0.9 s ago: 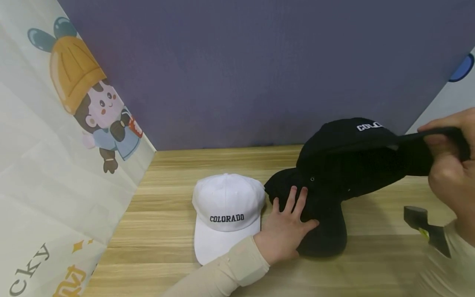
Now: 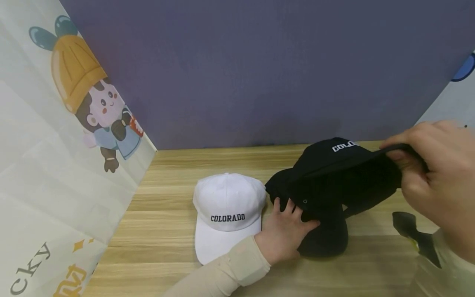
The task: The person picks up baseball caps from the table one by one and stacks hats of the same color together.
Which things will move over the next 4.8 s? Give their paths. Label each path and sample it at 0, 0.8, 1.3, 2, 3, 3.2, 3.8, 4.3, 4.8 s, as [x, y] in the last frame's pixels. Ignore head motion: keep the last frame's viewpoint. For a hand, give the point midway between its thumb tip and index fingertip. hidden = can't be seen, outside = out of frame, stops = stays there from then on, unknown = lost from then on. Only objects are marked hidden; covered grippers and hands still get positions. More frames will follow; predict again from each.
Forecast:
black COLORADO baseball cap: [347, 175] [335, 182] [325, 185] [318, 188] [311, 188] [310, 190] [312, 196] [312, 199] [311, 200]
left hand: [314, 243] [315, 242] [313, 241] [312, 241] [313, 261] [294, 258] [285, 227] [293, 231] [291, 228]
right hand: [395, 141] [370, 151] [355, 158] [337, 167] [325, 207] [324, 213] [315, 220] [309, 220] [307, 223]

